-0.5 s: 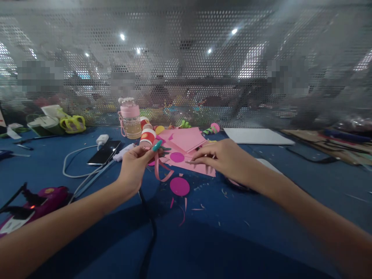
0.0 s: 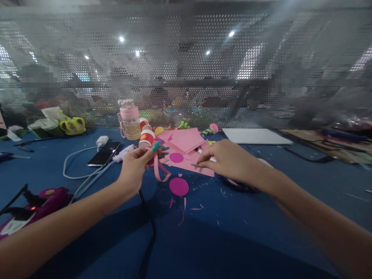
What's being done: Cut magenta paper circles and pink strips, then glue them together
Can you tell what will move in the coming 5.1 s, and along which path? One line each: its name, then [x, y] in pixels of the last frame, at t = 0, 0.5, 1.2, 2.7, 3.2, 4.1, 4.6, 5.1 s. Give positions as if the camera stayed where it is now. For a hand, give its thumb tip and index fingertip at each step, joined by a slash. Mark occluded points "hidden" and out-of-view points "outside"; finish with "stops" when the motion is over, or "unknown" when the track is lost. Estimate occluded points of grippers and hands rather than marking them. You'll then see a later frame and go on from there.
long pink paper strip: [156, 169] [154, 166] [155, 164] [146, 162] [143, 178] [147, 186] [151, 182] [158, 177]
left hand: [161, 147]/[156, 151] [158, 148]/[156, 151] [159, 147]/[157, 148] [154, 149]/[153, 149] [155, 148]/[153, 151] [155, 149]/[153, 152] [161, 148]/[157, 149] [166, 156]/[163, 153]
right hand: [199, 162]/[195, 167] [200, 155]/[199, 160] [203, 168]/[201, 177] [204, 163]/[202, 168] [198, 162]/[202, 166] [202, 160]/[203, 162] [190, 162]/[186, 167] [194, 161]/[196, 164]

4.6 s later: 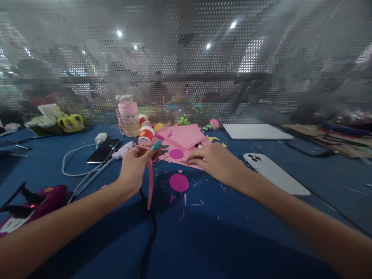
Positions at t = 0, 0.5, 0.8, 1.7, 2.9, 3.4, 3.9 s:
long pink paper strip: [151, 178] [157, 173] [158, 175] [161, 186] [171, 174] [165, 174] [163, 175]
left hand: [160, 145]/[156, 146] [165, 152]/[162, 149] [166, 153]/[164, 149] [175, 161]/[170, 160] [167, 151]/[169, 152] [159, 145]/[156, 144] [158, 144]/[155, 144]
right hand: [189, 158]/[185, 163] [194, 157]/[195, 160] [195, 153]/[199, 159] [199, 171]/[193, 177] [188, 161]/[187, 166] [189, 161]/[191, 171] [195, 153]/[191, 164]

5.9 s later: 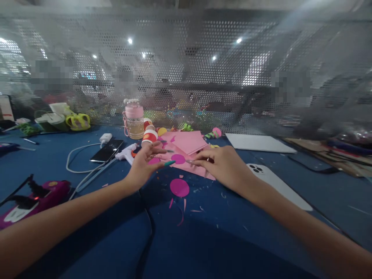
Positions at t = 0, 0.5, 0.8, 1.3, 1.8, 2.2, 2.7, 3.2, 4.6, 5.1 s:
long pink paper strip: [166, 155] [173, 156] [173, 168] [179, 168] [165, 153] [174, 183] [216, 174] [186, 155] [174, 166] [183, 174]
thin metal rod: hidden hidden hidden [190, 177] [194, 176] [192, 171] [193, 171] [195, 171] [190, 171] [192, 176]
left hand: [169, 162]/[162, 144] [174, 166]/[175, 163] [172, 172]/[182, 189] [164, 159]/[171, 165] [166, 174]/[169, 150] [173, 192]/[182, 174] [170, 203]/[188, 184] [169, 185]/[175, 164] [169, 158]/[165, 160] [179, 167]/[171, 158]
right hand: [193, 161]/[190, 165] [195, 168]/[190, 173] [203, 162]/[198, 168] [199, 176]/[194, 178] [203, 175]/[198, 181] [204, 174]/[199, 178] [206, 172]/[199, 177] [204, 175]/[199, 178] [206, 176]/[200, 181] [201, 180]/[195, 180]

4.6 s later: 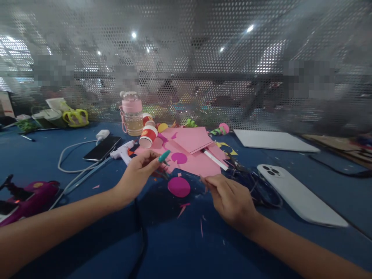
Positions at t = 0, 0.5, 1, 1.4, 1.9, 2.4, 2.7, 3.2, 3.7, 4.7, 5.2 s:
long pink paper strip: [171, 167] [181, 178] [191, 180] [192, 211] [181, 204] [178, 204] [177, 202] [175, 204] [178, 206] [192, 200] [190, 200]
left hand: [166, 158]/[162, 161] [176, 170]/[168, 159] [176, 168]/[176, 162] [171, 166]/[171, 163] [169, 160]/[173, 159] [166, 157]/[167, 158] [166, 157]/[166, 160] [165, 163]/[163, 155] [166, 162]/[162, 156] [171, 170]/[165, 162] [168, 168]/[164, 163]
right hand: [209, 181]/[202, 185] [203, 186]/[197, 185] [206, 183]/[199, 185] [205, 186]/[199, 186] [203, 183]/[200, 185] [202, 183]/[196, 181] [205, 181]/[197, 180] [205, 183]/[197, 183] [207, 182]/[198, 183] [197, 167]/[191, 178] [189, 165]/[185, 173]

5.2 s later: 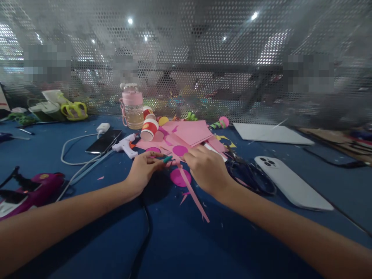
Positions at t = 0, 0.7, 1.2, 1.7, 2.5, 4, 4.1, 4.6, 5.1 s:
long pink paper strip: [191, 189] [190, 189] [190, 181] [191, 173] [183, 166] [163, 175] [160, 174] [164, 170] [157, 173]
left hand: [169, 160]/[165, 155] [168, 161]/[166, 156] [169, 156]/[165, 149] [170, 156]/[166, 150] [169, 148]/[165, 142] [172, 165]/[167, 155] [172, 166]/[166, 157] [162, 142]/[163, 138] [166, 146]/[162, 142]
right hand: [189, 156]/[185, 164] [190, 161]/[185, 165] [196, 151]/[189, 157] [193, 147]/[185, 145] [191, 151]/[180, 147] [188, 148]/[183, 156] [187, 150]/[183, 158] [184, 146]/[182, 156] [188, 150]/[176, 153]

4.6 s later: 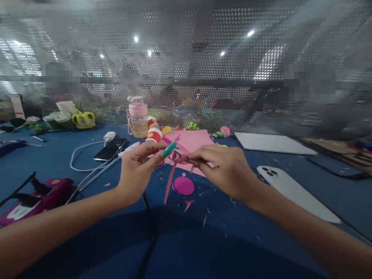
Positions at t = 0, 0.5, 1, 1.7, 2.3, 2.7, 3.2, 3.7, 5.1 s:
long pink paper strip: [171, 177] [164, 180] [171, 178] [172, 182] [171, 172] [178, 181] [177, 192] [186, 190] [177, 193]
left hand: [169, 151]/[170, 148] [172, 154]/[169, 151] [172, 153]/[167, 154] [172, 155]/[169, 158] [168, 146]/[166, 147] [168, 151]/[167, 150] [170, 167]/[173, 165] [171, 162]/[172, 158] [177, 173]/[178, 171]
right hand: [189, 155]/[187, 164] [193, 159]/[182, 161] [197, 158]/[181, 158] [192, 157]/[186, 162] [209, 160]/[199, 170] [200, 153]/[199, 164] [186, 165]/[178, 165] [191, 161]/[183, 158] [195, 171]/[197, 182]

